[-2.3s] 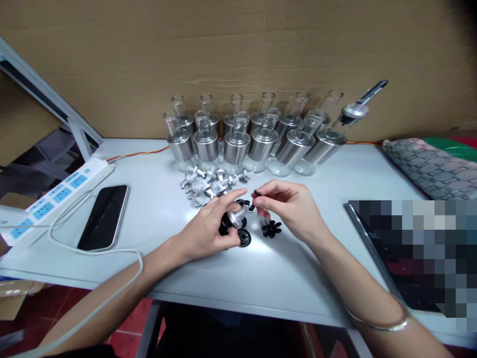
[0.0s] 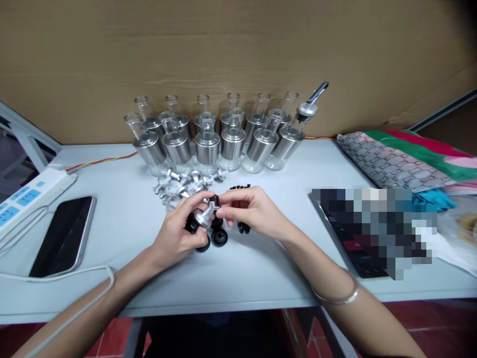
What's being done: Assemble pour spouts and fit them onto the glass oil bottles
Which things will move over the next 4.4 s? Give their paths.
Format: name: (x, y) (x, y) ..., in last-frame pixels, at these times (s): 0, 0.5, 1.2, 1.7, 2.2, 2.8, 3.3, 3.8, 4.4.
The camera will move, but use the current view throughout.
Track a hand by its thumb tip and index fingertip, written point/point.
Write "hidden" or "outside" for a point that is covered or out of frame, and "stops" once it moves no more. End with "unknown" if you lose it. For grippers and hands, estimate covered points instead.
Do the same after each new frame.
silver pour spout: (203, 217) (209, 217) (206, 218) (205, 218) (198, 228) (199, 230) (202, 227) (204, 230) (275, 134)
black spout lever: (216, 201) (216, 201) (214, 204) (213, 204) (214, 214) (213, 217) (218, 213) (213, 216) hidden
left hand: (202, 224)/(213, 195) (207, 225)/(219, 190) (217, 226)/(215, 189) (212, 221)/(216, 193) (212, 237)/(214, 202) (213, 242)/(218, 206) (214, 233)/(220, 199) (214, 234)/(214, 208) (217, 231)/(229, 214)
right hand: (214, 213)/(211, 214) (214, 214)/(218, 212) (212, 213)/(207, 214) (212, 216)/(208, 219) (212, 223)/(214, 227) (208, 234)/(204, 229) (205, 233)/(200, 222) (209, 221)/(204, 226) (263, 134)/(270, 116)

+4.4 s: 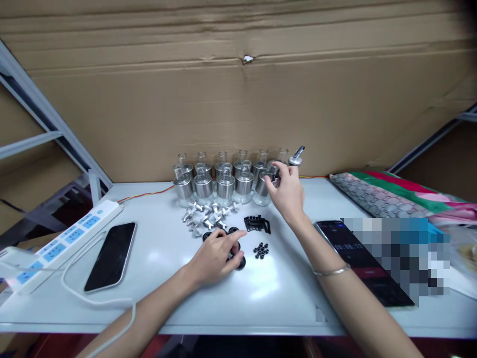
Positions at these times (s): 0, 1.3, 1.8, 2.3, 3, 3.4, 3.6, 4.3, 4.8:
glass oil bottle with steel sleeve: (264, 185) (270, 198) (251, 237) (256, 248) (259, 251) (256, 244) (255, 245) (258, 241) (290, 198)
silver pour spout: (276, 177) (308, 187) (275, 203) (278, 191) (270, 189) (261, 188) (258, 189) (262, 196) (305, 179)
black spout lever: hidden hidden hidden hidden hidden hidden hidden (261, 182) (315, 169)
left hand: (238, 251)/(247, 235) (241, 248)/(239, 224) (249, 270)/(263, 261) (269, 279)/(254, 261) (255, 284)/(270, 277) (255, 277)/(270, 273) (257, 281)/(268, 272) (254, 275)/(271, 267) (253, 266)/(257, 237)
right hand: (268, 177)/(271, 165) (282, 186)/(298, 176) (256, 208)/(260, 193) (278, 191)/(282, 178) (271, 196)/(266, 184) (252, 215)/(262, 185) (251, 213)/(262, 190) (262, 207)/(269, 198) (292, 185)/(298, 180)

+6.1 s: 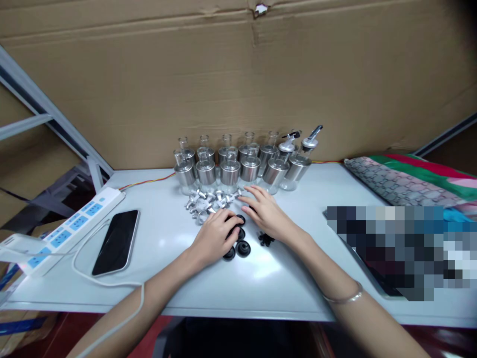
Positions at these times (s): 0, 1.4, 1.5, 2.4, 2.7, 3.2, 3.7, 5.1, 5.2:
silver pour spout: hidden (248, 201) (243, 212) (245, 227) (244, 226) stops
small black spout cap: hidden hidden hidden hidden (255, 228) (250, 226) (247, 212) stops
left hand: (238, 227)/(244, 223) (234, 221)/(238, 205) (235, 222)/(239, 207) (234, 227)/(241, 229) (235, 225)/(241, 227) (235, 225)/(238, 227) stops
right hand: (243, 207)/(238, 199) (245, 202)/(245, 198) (244, 203)/(244, 208) (260, 234)/(257, 238) (260, 229)/(255, 235) (253, 227)/(251, 235) (247, 212)/(249, 213) (247, 203)/(237, 219) (248, 203)/(238, 220)

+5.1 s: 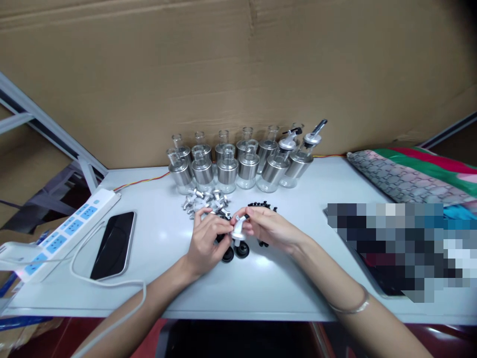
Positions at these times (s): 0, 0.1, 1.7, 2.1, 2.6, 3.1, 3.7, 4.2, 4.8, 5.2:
silver pour spout: (238, 230) (238, 230) (248, 218) (249, 217) (251, 212) (253, 209) (252, 202) (247, 206) (244, 209) (240, 207)
small black spout cap: (246, 217) (247, 216) (257, 205) (257, 206) (258, 201) (260, 199) (263, 195) (259, 198) (255, 202) (248, 201)
black ribbed stopper: hidden hidden (207, 253) (207, 253) (208, 246) (208, 241) (236, 214) stops
right hand: (243, 208)/(234, 225) (244, 209)/(234, 225) (253, 196)/(243, 209) (256, 197)/(247, 209) (253, 192)/(248, 206) (258, 191)/(255, 204) (260, 188)/(249, 198) (258, 189)/(246, 198) (251, 191)/(243, 202) (248, 198)/(244, 198)

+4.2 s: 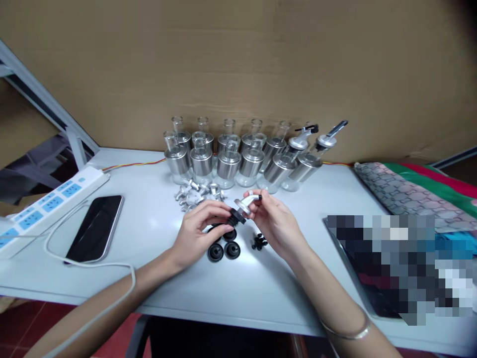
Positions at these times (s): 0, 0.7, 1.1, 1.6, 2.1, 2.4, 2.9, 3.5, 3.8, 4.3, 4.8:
silver pour spout: (245, 205) (242, 207) (238, 205) (230, 203) (231, 205) (231, 209) (232, 211) (231, 213) (231, 209) (227, 210) (227, 219)
small black spout cap: (260, 197) (255, 201) (247, 199) hidden hidden hidden hidden hidden hidden hidden hidden
black ribbed stopper: (236, 216) (232, 215) (233, 214) (230, 211) (231, 213) (231, 216) (232, 218) (231, 219) (231, 216) (228, 217) (227, 226)
left hand: (232, 225)/(231, 219) (229, 225)/(229, 197) (230, 223)/(237, 201) (228, 221)/(232, 199) (231, 225)/(232, 201) (232, 228)/(233, 205) (233, 230)/(233, 211) (233, 232)/(233, 212) (226, 223)/(232, 208) (226, 225)/(230, 210) (222, 234)/(221, 221)
right hand: (262, 188)/(245, 196) (253, 189)/(241, 199) (248, 196)/(243, 195) (232, 222)/(229, 204) (233, 223)/(232, 208) (237, 225)/(235, 213) (238, 225)/(235, 216) (239, 226)/(236, 218) (238, 224)/(230, 205) (234, 225)/(229, 206) (234, 231)/(234, 225)

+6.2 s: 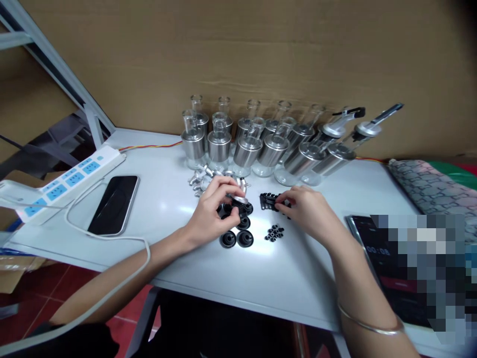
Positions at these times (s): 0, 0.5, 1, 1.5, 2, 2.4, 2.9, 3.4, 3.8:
silver pour spout: (236, 198) (237, 202) (241, 208) (240, 207) (238, 206) (239, 208) (238, 212) (237, 211) (235, 205)
black ribbed stopper: (234, 206) (232, 210) (235, 215) (234, 214) (232, 213) (233, 215) (232, 219) (230, 218) (230, 213)
black spout lever: (282, 204) (274, 200) (254, 191) (252, 189) (249, 193) (249, 197) (249, 199) (247, 199) (246, 195)
left hand: (234, 209)/(243, 200) (238, 213)/(241, 196) (238, 220)/(248, 179) (236, 218)/(250, 181) (235, 216)/(251, 182) (233, 217)/(252, 188) (234, 220)/(252, 192) (232, 218)/(249, 192) (231, 214)/(247, 181)
right hand: (280, 202)/(276, 204) (275, 201)/(275, 203) (260, 199)/(264, 201) (260, 199)/(266, 203) (251, 206)/(257, 207) (252, 208)/(254, 205) (250, 209)/(255, 210) (247, 212)/(253, 214) (254, 206)/(248, 203)

